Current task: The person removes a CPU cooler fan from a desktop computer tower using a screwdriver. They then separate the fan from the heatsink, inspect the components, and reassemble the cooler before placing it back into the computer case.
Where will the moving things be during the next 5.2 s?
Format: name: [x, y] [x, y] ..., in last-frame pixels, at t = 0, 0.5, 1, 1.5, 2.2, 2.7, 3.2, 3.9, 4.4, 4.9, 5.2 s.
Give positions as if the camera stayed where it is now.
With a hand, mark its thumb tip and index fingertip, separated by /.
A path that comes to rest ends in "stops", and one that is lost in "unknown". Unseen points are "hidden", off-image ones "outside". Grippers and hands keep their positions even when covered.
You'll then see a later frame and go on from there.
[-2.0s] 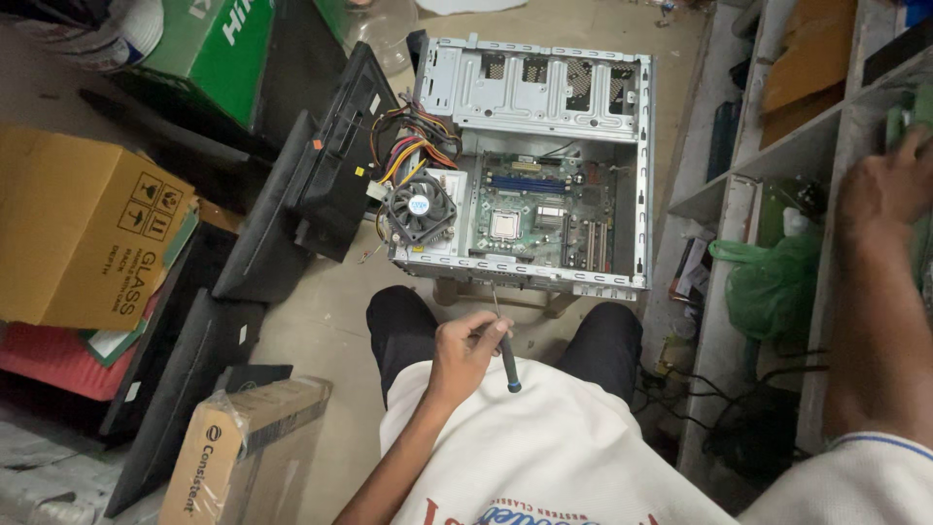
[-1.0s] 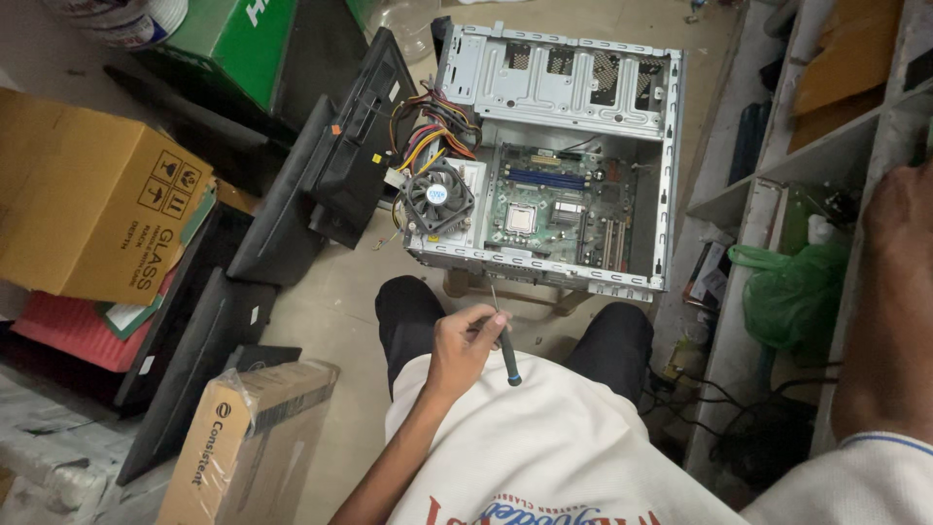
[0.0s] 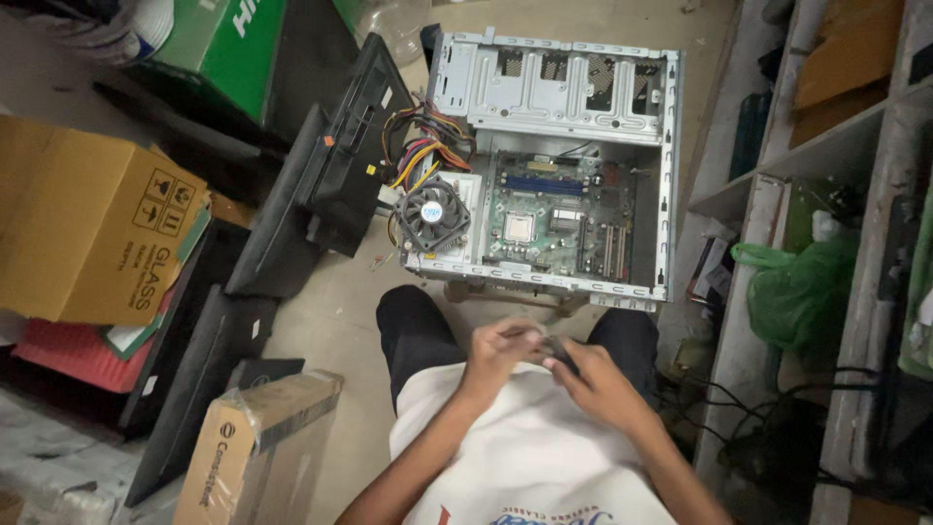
black screwdriver with teal cap: [554, 349] [625, 368] [641, 328] [611, 297] [618, 331] [625, 321] [660, 338] [660, 329] [659, 321] [643, 294] [640, 287]
CPU cooler fan with heatsink: [432, 214] [432, 214] [432, 214] [432, 214] [432, 214] [432, 214] [442, 256] [439, 264] [512, 234] [546, 240] [547, 242]
open desktop computer case: [547, 171] [547, 171] [557, 176] [552, 179] [555, 202] stops
beige plastic stool: [510, 303] [525, 303] [529, 309] [530, 310] [537, 339] [549, 340] stops
left hand: [524, 335]/[532, 333] [476, 268]/[503, 252] [479, 273]/[507, 262] [483, 277]/[508, 270] [480, 305]/[509, 305] [492, 318]/[492, 300] [447, 270]/[434, 221] [441, 278]/[444, 228] [501, 239]/[500, 199] [560, 254]/[535, 213] [564, 261]/[538, 215]
right hand: [550, 363]/[550, 349] [611, 377]/[607, 371] [626, 325]/[628, 313] [598, 299]/[605, 284] [603, 328]/[612, 315] [615, 330]/[627, 316] [646, 340]/[651, 329] [672, 340]/[689, 335] [675, 329]/[696, 329] [653, 302]/[677, 312] [651, 297]/[675, 307]

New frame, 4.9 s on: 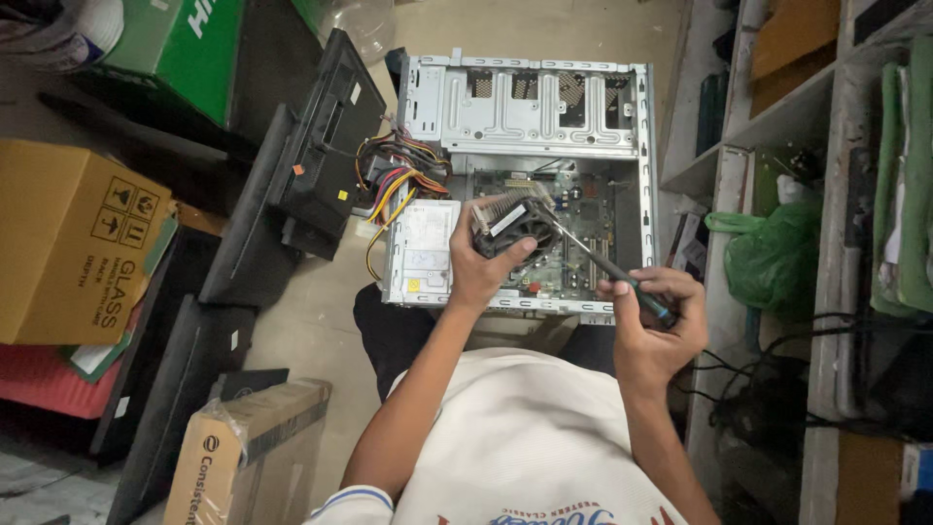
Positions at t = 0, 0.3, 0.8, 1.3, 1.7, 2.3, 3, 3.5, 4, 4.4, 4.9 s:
black screwdriver with teal cap: [615, 273] [612, 266] [600, 278] [619, 301] [619, 306] [618, 305] [613, 302] [604, 314] [611, 303] stops
CPU cooler fan with heatsink: [512, 225] [515, 228] [513, 231] [529, 263] [529, 267] [527, 265] [523, 261] [525, 263] [532, 264] [530, 260] [524, 257]
left hand: [533, 241]/[506, 201] [537, 246]/[510, 203] [536, 253]/[503, 212] [547, 278]/[510, 244] [548, 283]/[512, 248] [546, 282]/[507, 249] [546, 278]/[503, 242] [548, 283]/[512, 244] [549, 282]/[517, 243] [548, 281]/[514, 241] [546, 276]/[510, 237]
right hand: [626, 280]/[649, 287] [623, 275]/[646, 283] [624, 286]/[609, 290] [646, 311]/[634, 312] [648, 322]/[635, 315] [657, 321]/[630, 318] [625, 319]/[631, 300] [626, 336]/[586, 320] [617, 312]/[593, 287] [610, 319]/[599, 271] [623, 299]/[578, 271]

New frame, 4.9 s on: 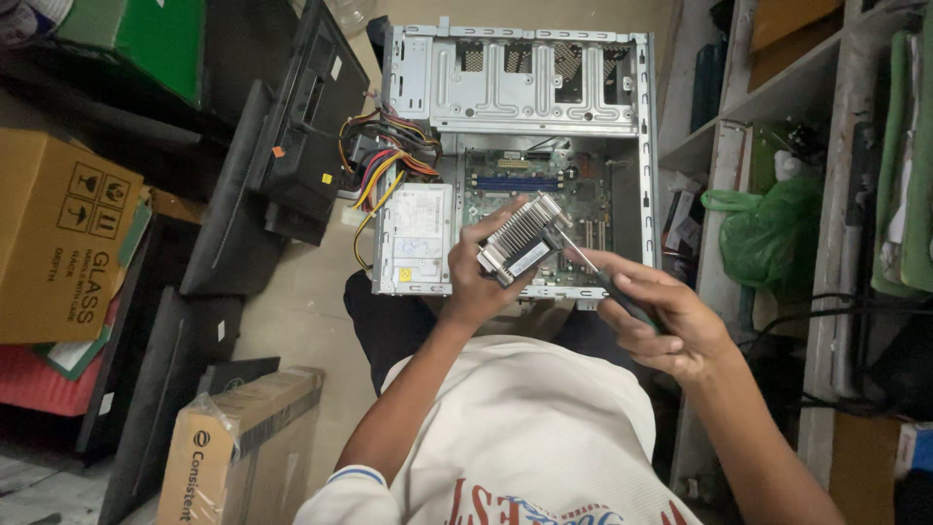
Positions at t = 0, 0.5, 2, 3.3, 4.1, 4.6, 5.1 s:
black screwdriver with teal cap: [605, 283] [606, 275] [606, 292] [592, 236] [583, 234] [572, 233] [570, 231]
CPU cooler fan with heatsink: [520, 239] [525, 237] [513, 267] [502, 233] stops
left hand: [543, 258]/[505, 219] [544, 260]/[508, 218] [538, 281]/[491, 243] [522, 250]/[484, 223] stops
right hand: [623, 280]/[576, 252] [606, 295]/[586, 243] [632, 335]/[596, 268] [594, 238]/[612, 233] [589, 236]/[598, 231] [581, 250]/[594, 230] [582, 244]/[596, 236]

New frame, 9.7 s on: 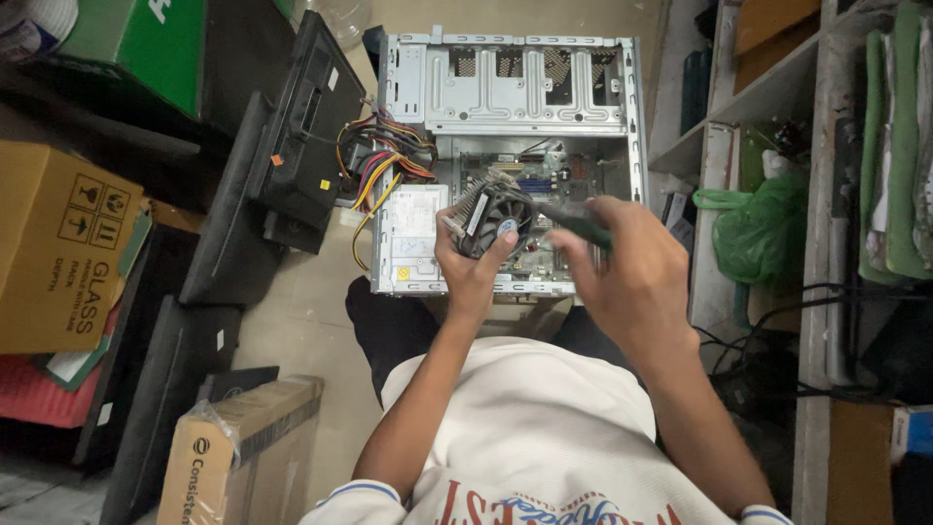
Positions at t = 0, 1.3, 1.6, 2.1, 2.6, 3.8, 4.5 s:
black screwdriver with teal cap: [567, 217] [561, 222] [558, 226] [555, 224] [561, 217] [575, 219] [593, 231]
right hand: [560, 233]/[592, 207] [567, 240]/[577, 205] [559, 247]/[572, 209] [562, 244]/[569, 211] [563, 230]/[586, 203] [578, 232]/[607, 202] [615, 244]/[640, 225]

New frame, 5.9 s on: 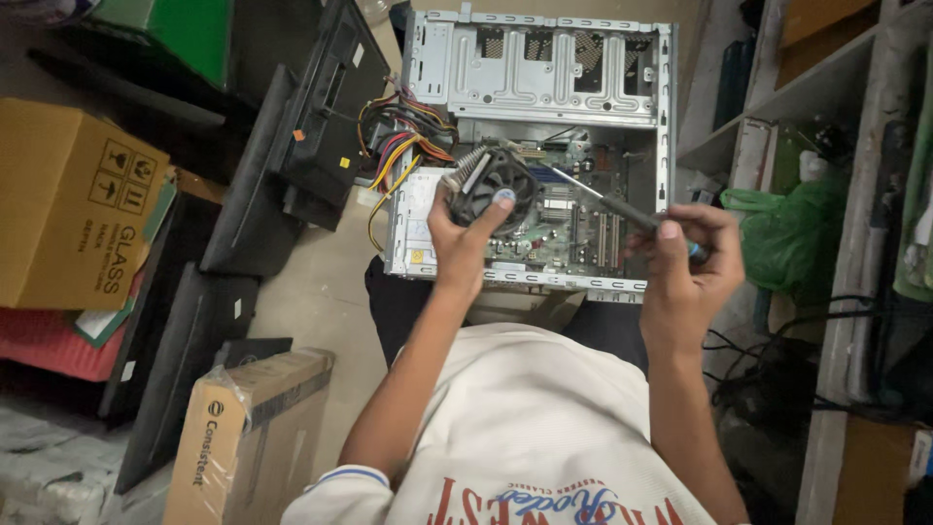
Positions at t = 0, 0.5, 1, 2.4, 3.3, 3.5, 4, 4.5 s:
black screwdriver with teal cap: [627, 213] [629, 205] [627, 203] [562, 302] [549, 269] [539, 240] [533, 236] [536, 233]
CPU cooler fan with heatsink: [491, 190] [415, 213] [415, 215] [404, 212] stops
left hand: [507, 203]/[481, 173] [420, 213]/[399, 185] [419, 215]/[389, 195] [566, 292]/[562, 281] [552, 264]/[548, 260] [539, 232]/[532, 231] [534, 228]/[527, 224] [537, 226]/[529, 223]
right hand: [668, 223]/[676, 213] [671, 218]/[681, 208] [671, 218]/[678, 212] [602, 283]/[609, 265] [721, 184]/[722, 182] [827, 130]/[827, 118] [886, 97]/[890, 80] [875, 96]/[882, 79]

